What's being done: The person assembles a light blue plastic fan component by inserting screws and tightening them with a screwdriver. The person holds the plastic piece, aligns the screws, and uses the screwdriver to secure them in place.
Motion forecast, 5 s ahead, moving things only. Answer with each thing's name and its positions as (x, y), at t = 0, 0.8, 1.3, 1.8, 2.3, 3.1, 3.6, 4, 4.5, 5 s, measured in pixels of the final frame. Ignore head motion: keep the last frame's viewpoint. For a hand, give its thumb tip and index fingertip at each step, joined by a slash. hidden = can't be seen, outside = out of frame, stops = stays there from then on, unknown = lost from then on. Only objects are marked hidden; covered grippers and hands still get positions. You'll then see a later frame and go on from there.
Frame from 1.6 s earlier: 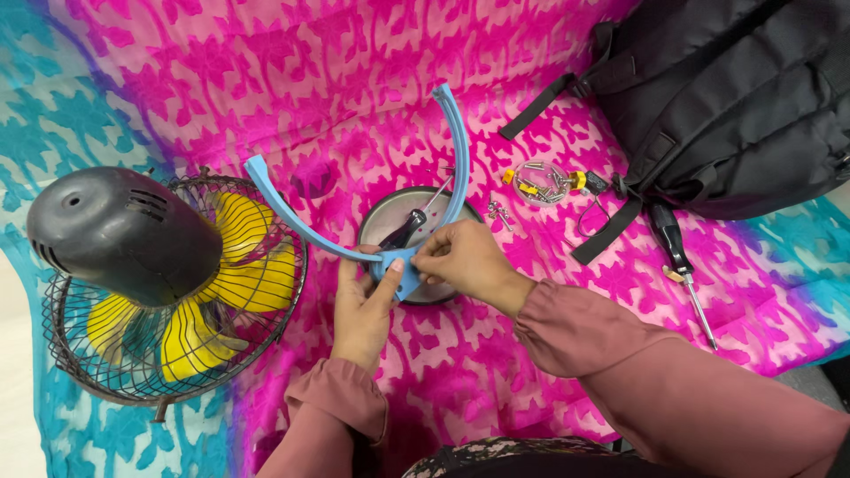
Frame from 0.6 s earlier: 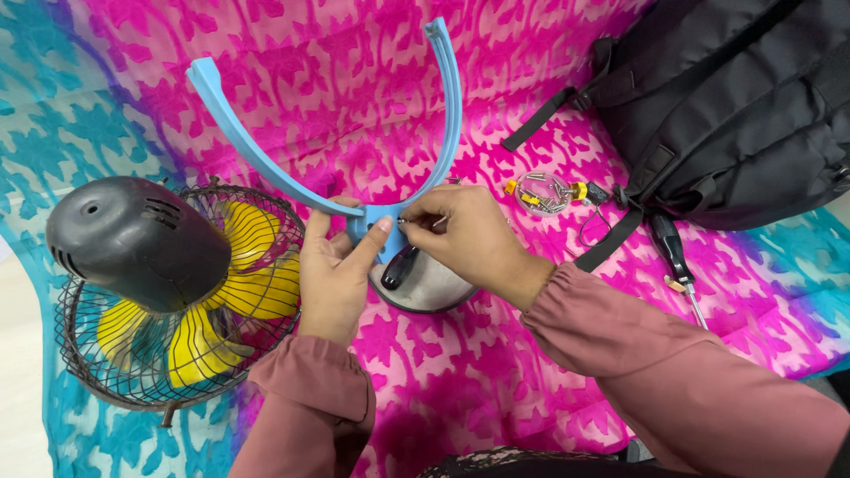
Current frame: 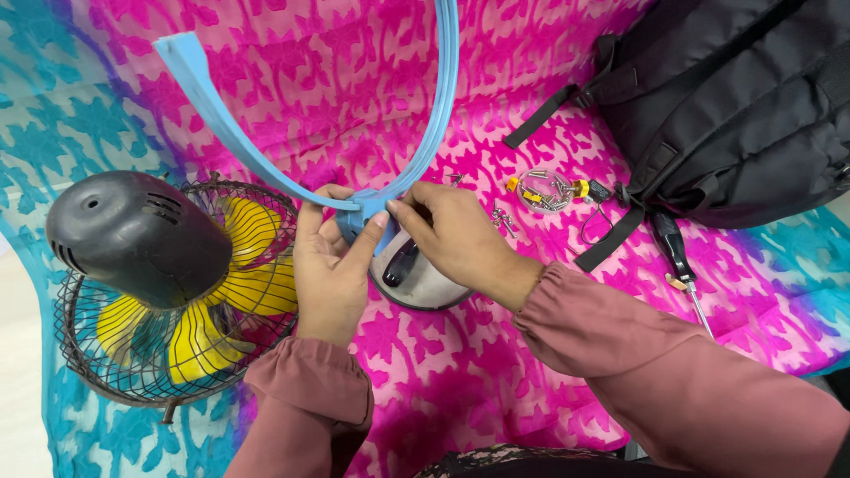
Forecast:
light blue U-shaped plastic bracket: (368, 211) (391, 222) (399, 233) (391, 227) (393, 228) (390, 230) (399, 232) (406, 236) (396, 243) (396, 241)
left hand: (379, 219)/(350, 193) (405, 225)/(385, 197) (411, 230)/(393, 208) (409, 233)/(387, 206) (408, 237)/(389, 212) (402, 236)/(380, 210) (409, 242)/(388, 214) (415, 239)/(394, 217) (403, 246)/(383, 223) (411, 247)/(391, 222)
right hand: (397, 210)/(409, 217) (416, 222)/(417, 240) (434, 246)/(437, 242) (423, 224)/(435, 248) (418, 234)/(421, 259) (424, 226)/(421, 254) (430, 237)/(437, 255) (430, 248)/(443, 252) (426, 259)/(428, 248) (434, 229)/(426, 268)

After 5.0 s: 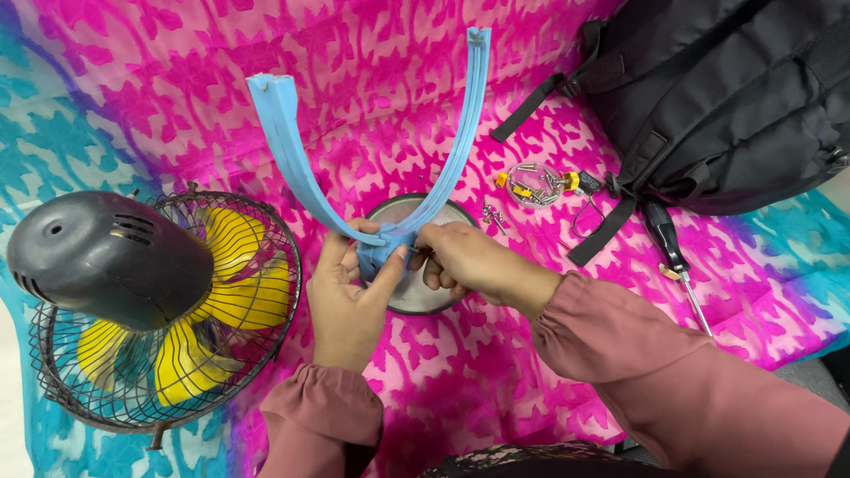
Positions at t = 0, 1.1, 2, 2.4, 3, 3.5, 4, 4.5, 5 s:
light blue U-shaped plastic bracket: (382, 244) (379, 240) (378, 216) (368, 210) (374, 222) (368, 212) (373, 214) (361, 204) (366, 210)
long silver screw: hidden (412, 243) (402, 225) (397, 216) hidden hidden hidden (387, 204) hidden
left hand: (399, 250)/(377, 226) (397, 247)/(375, 222) (390, 223)/(364, 197) (379, 216)/(354, 189) (387, 226)/(363, 195) (376, 219)/(350, 194) (386, 220)/(361, 192) (362, 209)/(332, 186) (375, 221)/(348, 192)
right hand: (421, 230)/(415, 270) (420, 234)/(413, 263) (408, 217)/(406, 241) (397, 225)/(404, 232) (399, 235)/(402, 225) (399, 203)/(394, 226) (412, 229)/(412, 229) (397, 192)/(406, 233) (394, 206)/(402, 235)

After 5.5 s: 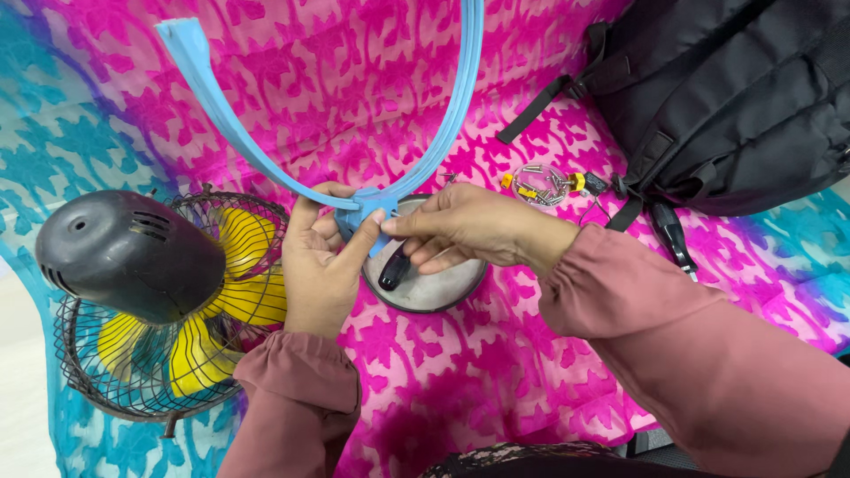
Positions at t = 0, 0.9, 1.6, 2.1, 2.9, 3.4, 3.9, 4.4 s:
light blue U-shaped plastic bracket: (367, 211) (360, 209) (320, 188) (315, 177) (390, 200) (391, 191) (418, 159) (330, 150)
left hand: (377, 218)/(349, 189) (364, 214)/(336, 190) (278, 179)/(289, 160) (262, 172)/(304, 158) (370, 185)/(379, 159) (360, 188)/(370, 150) (433, 199)/(358, 135) (261, 154)/(335, 135)
right hand: (399, 226)/(407, 245) (393, 204)/(399, 214) (458, 248)/(460, 238) (504, 252)/(512, 242) (425, 187)/(418, 156) (414, 198)/(403, 172) (458, 150)/(422, 157) (409, 188)/(390, 168)

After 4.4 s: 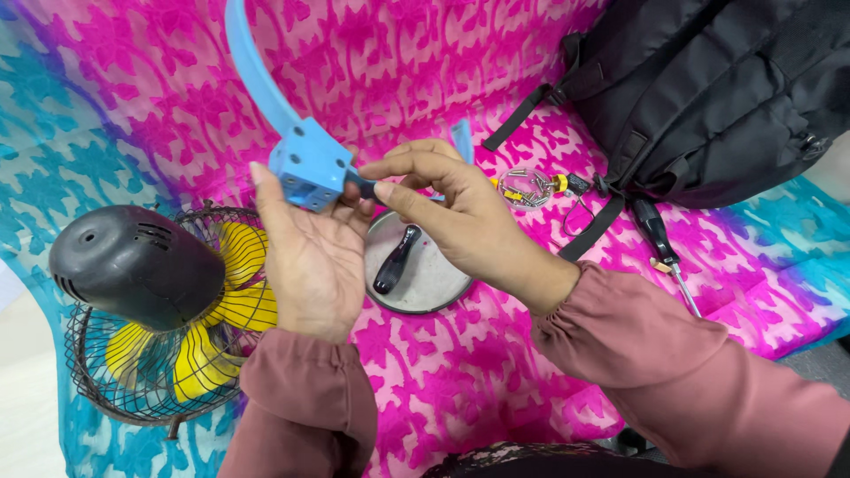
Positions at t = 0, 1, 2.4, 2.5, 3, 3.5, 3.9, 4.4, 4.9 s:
light blue U-shaped plastic bracket: (311, 162) (290, 210) (279, 209) (283, 209) (294, 206) (305, 202) (286, 190) (278, 203) (261, 208)
black-handled screwdriver: (402, 250) (402, 250) (392, 235) (385, 251) (389, 243) (383, 219) (397, 230) (367, 226) (378, 235)
left hand: (245, 168)/(316, 148) (250, 201)/(284, 194) (238, 202)/(272, 190) (242, 207)/(272, 194) (255, 201)/(290, 191) (270, 190)/(300, 190) (229, 180)/(282, 177) (230, 189)/(272, 184) (217, 206)/(253, 187)
right hand: (387, 194)/(369, 176) (416, 271)/(407, 237) (417, 247)/(382, 217) (405, 260)/(369, 230) (399, 243)/(357, 224) (399, 255)/(375, 214) (430, 199)/(405, 226) (380, 260)/(365, 220) (434, 210)/(401, 228)

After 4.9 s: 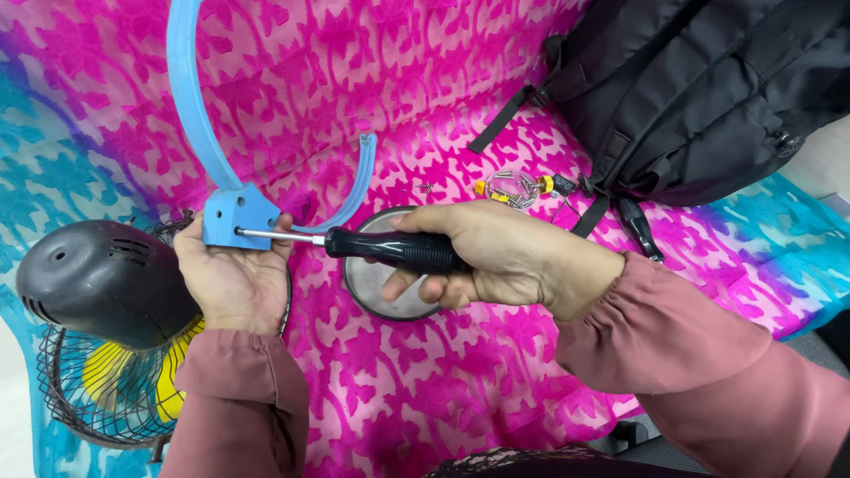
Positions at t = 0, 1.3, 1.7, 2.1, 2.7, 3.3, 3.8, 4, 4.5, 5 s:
light blue U-shaped plastic bracket: (240, 216) (247, 205) (278, 183) (341, 186) (389, 184) (202, 161) (256, 194) (265, 195) (276, 208) (276, 215)
black-handled screwdriver: (353, 244) (372, 226) (435, 222) (457, 237) (450, 203) (390, 187) (349, 229) (345, 220) (359, 221) (339, 228)
left hand: (194, 215)/(231, 195) (207, 215)/(240, 187) (238, 191)/(253, 154) (351, 208)/(312, 155) (409, 195)/(355, 148) (168, 179)/(192, 143) (228, 218)/(240, 189) (228, 216)/(244, 200) (219, 208)/(259, 196) (222, 219)/(262, 212)
right hand: (414, 216)/(382, 235) (412, 199)/(380, 218) (463, 263)/(438, 247) (469, 268)/(474, 253) (458, 225)/(450, 223) (410, 226)/(396, 178) (372, 263)/(357, 210) (358, 250)/(341, 198) (383, 212)/(381, 251) (357, 266)/(356, 227)

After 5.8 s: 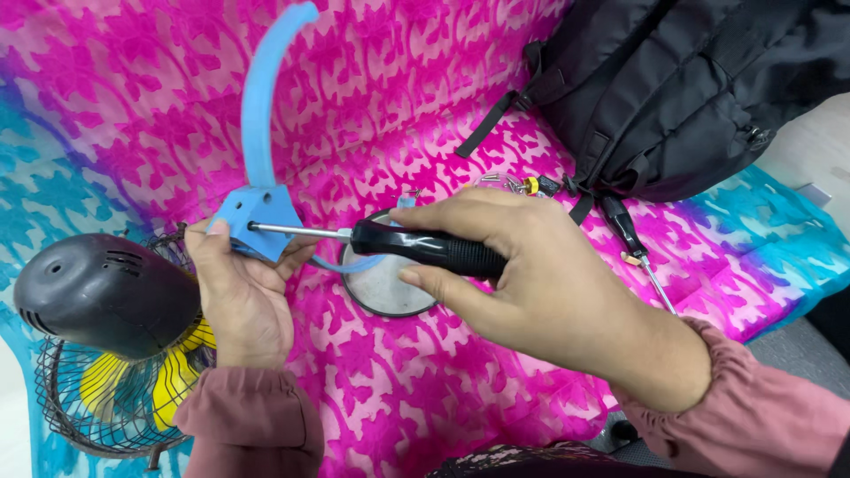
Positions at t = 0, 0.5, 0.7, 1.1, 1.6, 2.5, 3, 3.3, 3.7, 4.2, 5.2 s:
light blue U-shaped plastic bracket: (258, 220) (273, 233) (271, 230) (240, 226) (240, 224) (235, 218) (232, 217) (234, 216) (238, 212) (227, 211) (237, 214)
black-handled screwdriver: (377, 239) (372, 268) (351, 273) (333, 293) (330, 294) (323, 287) (331, 286) (332, 284) (320, 271) (328, 278) (335, 246)
left hand: (206, 222)/(237, 203) (218, 240)/(252, 222) (240, 228)/(251, 219) (203, 229)/(230, 208) (206, 233)/(232, 194) (202, 232)/(231, 189) (205, 227)/(220, 194) (197, 228)/(227, 190) (191, 221)/(230, 188) (177, 217)/(203, 203) (188, 217)/(221, 201)
right hand: (412, 278)/(398, 226) (410, 253)/(385, 269) (393, 311)/(366, 285) (383, 332)/(348, 306) (349, 322)/(328, 316) (348, 310)/(324, 315) (358, 294)/(354, 322) (363, 258)/(350, 312) (337, 280)/(346, 281) (360, 254)/(333, 296) (358, 263)/(345, 236)

